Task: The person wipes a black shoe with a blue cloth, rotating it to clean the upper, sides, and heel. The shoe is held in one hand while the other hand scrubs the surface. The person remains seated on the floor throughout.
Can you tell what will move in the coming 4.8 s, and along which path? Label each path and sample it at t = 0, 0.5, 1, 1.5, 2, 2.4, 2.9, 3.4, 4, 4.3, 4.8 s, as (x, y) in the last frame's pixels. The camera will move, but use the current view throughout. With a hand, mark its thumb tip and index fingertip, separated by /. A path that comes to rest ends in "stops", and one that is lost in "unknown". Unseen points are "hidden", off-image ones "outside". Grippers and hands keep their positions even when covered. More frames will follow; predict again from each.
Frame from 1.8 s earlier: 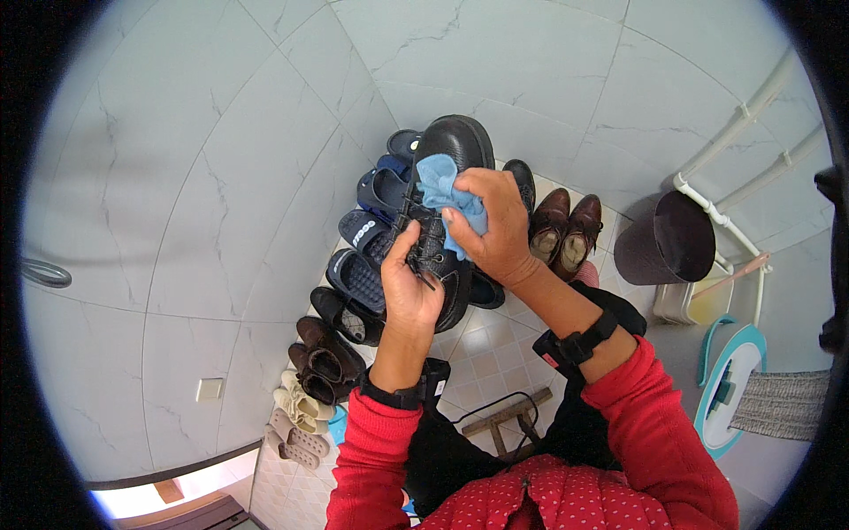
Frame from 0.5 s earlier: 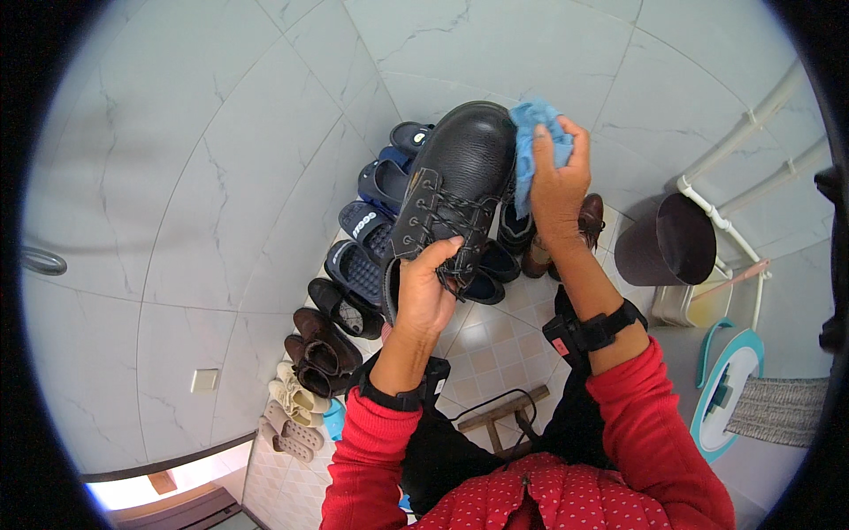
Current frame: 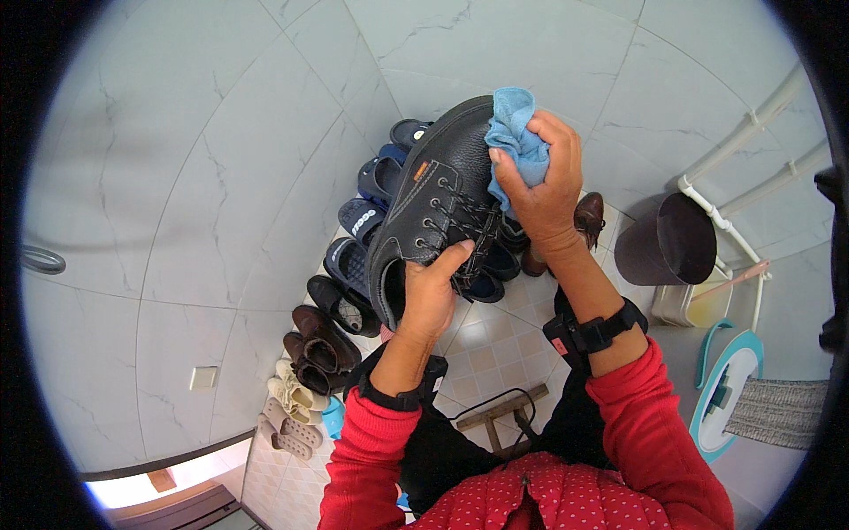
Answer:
black lace-up leather shoe: (440, 205) (446, 200) (459, 211) (478, 249) (490, 193) (488, 169) (486, 165) (475, 175) stops
black lace-up leather shoe: (512, 231) (512, 231) (512, 231) (512, 231) (512, 231) (512, 231) (512, 231) (500, 163) (494, 204) (488, 191) (500, 194)
blue cloth: (515, 143) (532, 150) (501, 163) (522, 182) (612, 162) (642, 186) (640, 190) (631, 188) (629, 189) (623, 190) (621, 190)
left hand: (467, 245)/(456, 213) (423, 223)/(434, 205) (401, 219)/(419, 205) (435, 224)/(448, 215) (455, 179)/(466, 175) (464, 166)/(471, 163) (495, 189)/(492, 187) (526, 251)/(524, 237) (526, 271)/(515, 271) (501, 232)/(509, 238) (500, 248)/(510, 246)
right hand: (496, 149)/(528, 121) (521, 135)/(542, 123) (506, 146)/(523, 133) (536, 151)/(540, 146) (629, 136)/(619, 136) (650, 165)/(643, 153) (642, 183)/(647, 163) (645, 177)/(638, 160) (635, 185)/(635, 161) (630, 182)/(635, 164) (629, 160)/(615, 166)

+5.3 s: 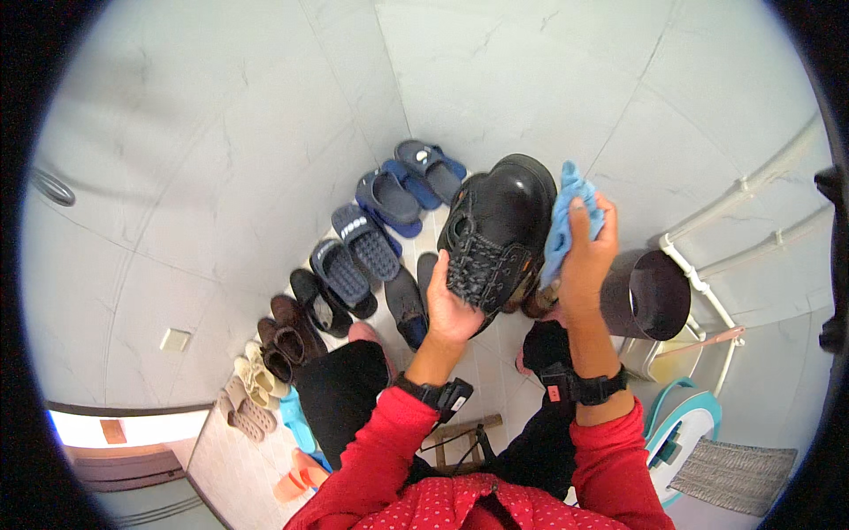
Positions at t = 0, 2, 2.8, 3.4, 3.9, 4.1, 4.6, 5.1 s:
black lace-up leather shoe: (496, 242) (318, 249) (328, 243) (327, 229) (380, 213) (383, 209) (442, 239) (474, 256)
blue cloth: (569, 219) (518, 198) (506, 193) (492, 194) (418, 248) (419, 241) (485, 202) (476, 192)
left hand: (448, 251)/(481, 237) (414, 233)/(424, 222) (415, 246)/(424, 223) (391, 233)/(407, 213) (339, 217)/(364, 199) (340, 219)/(364, 200) (392, 239)/(414, 223) (407, 250)/(422, 232)
right hand: (577, 202)/(581, 196) (518, 180)/(530, 175) (501, 185)/(518, 175) (486, 190)/(504, 178) (416, 254)/(430, 234) (415, 250)/(426, 230) (481, 195)/(499, 181) (476, 199)/(490, 183)

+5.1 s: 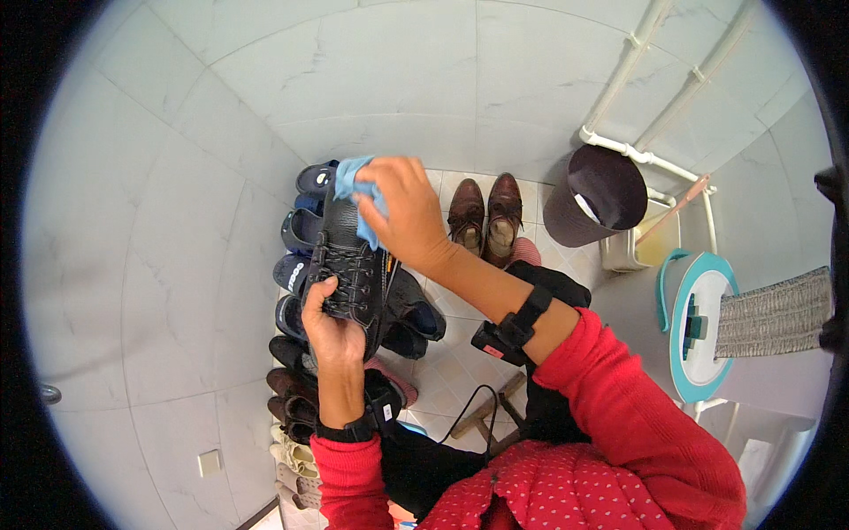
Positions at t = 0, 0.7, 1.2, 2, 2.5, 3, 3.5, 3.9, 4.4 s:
black lace-up leather shoe: (354, 265) (342, 268) (344, 264) (353, 256) (301, 254) (347, 259) (332, 255) (368, 261) (360, 262)
blue cloth: (358, 192) (392, 178) (369, 181) (378, 181) (335, 246) (371, 184) (351, 216) (386, 177) (398, 190)
left hand: (329, 280)/(337, 254) (352, 281)/(338, 259) (332, 280)/(334, 262) (318, 272)/(326, 249) (265, 272)/(276, 256) (307, 269)/(318, 255) (295, 266)/(302, 255) (339, 270)/(347, 253) (374, 277)/(366, 259)
right hand: (363, 198)/(366, 176) (384, 176)/(389, 155) (369, 188)/(375, 166) (376, 174)/(389, 156) (334, 259)/(338, 240) (370, 181)/(384, 163) (350, 215)/(362, 195) (388, 166)/(401, 150) (396, 178)/(401, 158)

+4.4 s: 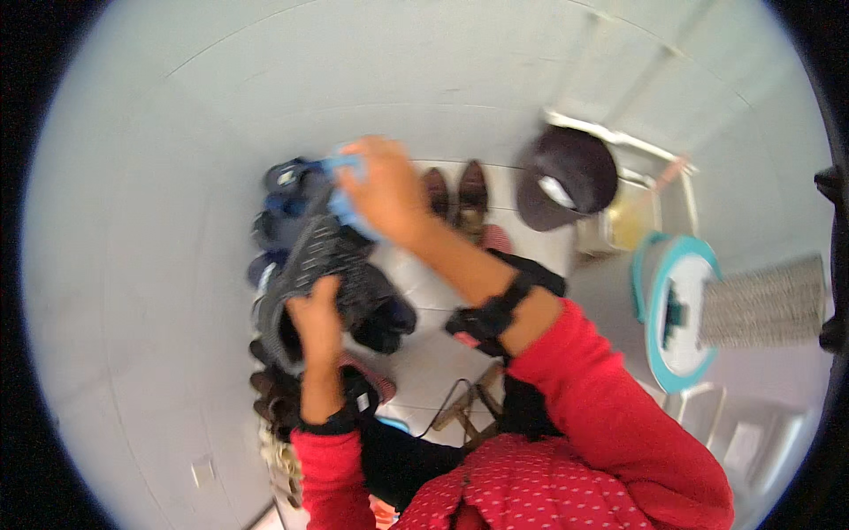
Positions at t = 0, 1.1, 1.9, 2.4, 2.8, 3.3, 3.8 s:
black lace-up leather shoe: (316, 265) (318, 263) (291, 254) (298, 250) (295, 255) (280, 285) (307, 297)
blue cloth: (346, 189) (346, 191) (326, 228) (350, 197) (368, 181) (366, 177) (359, 212)
left hand: (329, 280)/(322, 262) (312, 277)/(306, 261) (278, 271)/(279, 251) (268, 268)/(284, 242) (282, 261)/(301, 239) (317, 267)/(313, 248) (371, 276)/(355, 262)
right hand: (342, 178)/(347, 156) (345, 186)/(344, 169) (319, 220)/(323, 202) (340, 174)/(350, 160) (363, 145)/(368, 142) (358, 150)/(364, 143) (335, 194)/(339, 184)

